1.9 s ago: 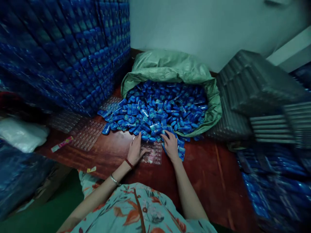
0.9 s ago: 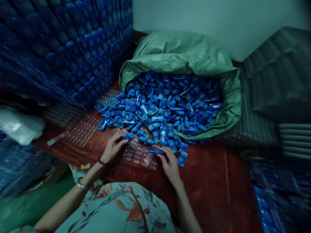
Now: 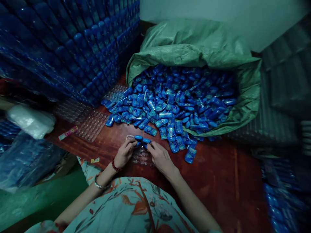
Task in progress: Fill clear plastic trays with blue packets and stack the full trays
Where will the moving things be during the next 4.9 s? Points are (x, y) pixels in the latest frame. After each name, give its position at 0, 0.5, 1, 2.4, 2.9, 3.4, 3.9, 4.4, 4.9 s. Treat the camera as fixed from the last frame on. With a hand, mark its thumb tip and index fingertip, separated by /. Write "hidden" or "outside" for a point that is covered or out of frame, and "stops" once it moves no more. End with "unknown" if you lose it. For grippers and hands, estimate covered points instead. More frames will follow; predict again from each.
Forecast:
blue packet: (137, 144) (134, 146) (131, 136) stops
blue packet: (146, 146) (141, 145) (140, 137) stops
blue packet: hidden hidden hidden hidden (117, 144) (124, 159) (130, 147) (132, 147) (131, 144)
blue packet: hidden hidden hidden hidden (151, 156) (141, 158) (138, 149) (137, 148) (138, 146)
left hand: (133, 147)/(139, 144) (131, 145)/(136, 140) (133, 124)/(136, 122) (132, 129)/(131, 124) (116, 147)/(116, 143) (122, 163)/(125, 157) (126, 151)/(134, 145) (134, 150)/(138, 148) (139, 125)/(142, 121)
right hand: (152, 149)/(145, 147) (146, 146)/(143, 139) (152, 132)/(151, 126) (148, 131)/(142, 129) (156, 157)/(154, 151) (149, 159)/(140, 154) (145, 151)/(138, 145) (142, 150)/(137, 145) (159, 132)/(161, 128)

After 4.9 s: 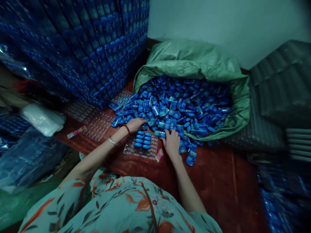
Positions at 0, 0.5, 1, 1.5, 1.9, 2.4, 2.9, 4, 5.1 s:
blue packet: hidden (122, 140) (136, 152) (138, 151) stops
blue packet: (161, 134) (155, 155) (147, 151) (146, 151) stops
left hand: (144, 127)/(147, 123) (122, 141)/(122, 137) (131, 153)/(139, 149) (134, 152)/(140, 150) (136, 152)/(140, 151) (135, 152)/(142, 146) (138, 147)/(141, 137) (130, 154)/(133, 150) (134, 153)/(136, 151)
right hand: (163, 135)/(164, 130) (156, 157)/(159, 150) (154, 155)/(146, 151) (150, 151)/(144, 149) (149, 151)/(142, 147) (150, 151)/(141, 147) (154, 147)/(151, 138) (150, 154)/(146, 150) (133, 144)/(134, 131)

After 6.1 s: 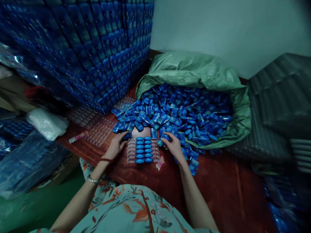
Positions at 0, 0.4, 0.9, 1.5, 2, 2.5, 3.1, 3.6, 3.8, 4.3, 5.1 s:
blue packet: (127, 137) (124, 138) (130, 138) (132, 139) (132, 140) (129, 140) stops
blue packet: (164, 140) (159, 142) (157, 143) (154, 139) (152, 141) stops
blue packet: hidden hidden hidden hidden hidden (121, 124) (128, 147) (130, 144) stops
blue packet: hidden hidden hidden hidden hidden (153, 131) (155, 148) (152, 147) stops
blue packet: hidden hidden hidden hidden hidden hidden (114, 133) (114, 133) (114, 133) (122, 136) (116, 137)
blue packet: hidden hidden hidden hidden hidden hidden hidden hidden hidden (142, 134) (153, 154)
left hand: (127, 139)/(129, 132) (124, 140)/(125, 136) (127, 141)/(133, 136) (128, 141)/(135, 139) (131, 141)/(135, 136) (125, 128)/(124, 123) (122, 150)/(126, 146) (129, 146)/(133, 147) (125, 144)/(129, 140) (122, 138)/(121, 132) (112, 140)/(115, 138)
right hand: (162, 138)/(162, 132) (161, 146)/(160, 138) (160, 145)/(158, 143) (158, 140)/(156, 139) (155, 141)/(155, 140) (152, 133)/(155, 130) (158, 150)/(155, 146) (154, 149)/(149, 145) (153, 150)/(151, 142) (145, 131)/(140, 132) (156, 156)/(151, 153)

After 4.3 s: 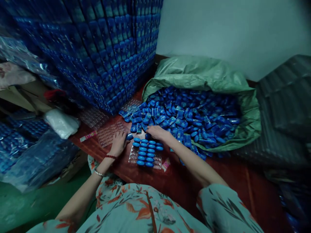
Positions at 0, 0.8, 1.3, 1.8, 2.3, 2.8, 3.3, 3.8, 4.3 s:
blue packet: (129, 137) (123, 138) (133, 150) stops
blue packet: (148, 136) (159, 155) (157, 154) (158, 152) stops
blue packet: hidden hidden hidden hidden hidden (136, 128) (123, 153) (134, 153) (130, 151)
blue packet: hidden hidden hidden hidden (154, 132) (169, 157) (160, 154) (157, 155) (154, 154)
left hand: (129, 139)/(128, 133) (119, 140)/(123, 138) (129, 152)/(135, 147) (134, 151)/(139, 148) (141, 132)/(141, 124) (137, 130)/(140, 125) (121, 153)/(120, 149) (132, 157)/(137, 153) (133, 133)/(134, 131)
right hand: (151, 133)/(146, 133) (162, 157)/(157, 154) (159, 156)/(155, 152) (161, 150)/(159, 147) (156, 134)/(153, 128) (172, 155)/(170, 149) (163, 158)/(158, 153) (161, 157)/(158, 159) (168, 141)/(168, 137)

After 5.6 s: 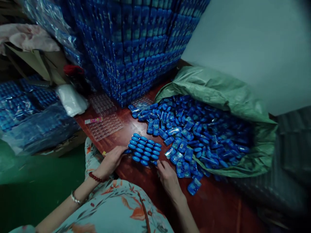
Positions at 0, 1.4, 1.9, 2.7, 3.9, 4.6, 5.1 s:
clear plastic tray: (143, 151) (143, 151) (143, 151) (143, 151) hidden outside outside
blue packet: hidden (156, 125) (116, 149) (128, 153) hidden hidden hidden
blue packet: hidden (167, 133) (162, 176) (151, 166) hidden hidden hidden
left hand: (123, 154)/(130, 150) (152, 129)/(155, 130) (114, 149)/(116, 144) (125, 155)/(134, 154) unknown
right hand: (161, 168)/(155, 161) (170, 138)/(168, 132) (164, 175)/(166, 168) (154, 168)/(147, 163) unknown

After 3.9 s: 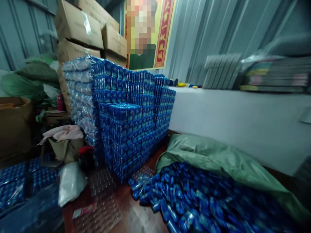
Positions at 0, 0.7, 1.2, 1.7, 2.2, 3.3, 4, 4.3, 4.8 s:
clear plastic tray: hidden (125, 106) (129, 98) (129, 98) (129, 98) hidden hidden hidden hidden
clear plastic tray: (100, 217) (100, 217) (100, 217) (94, 228) outside outside stops

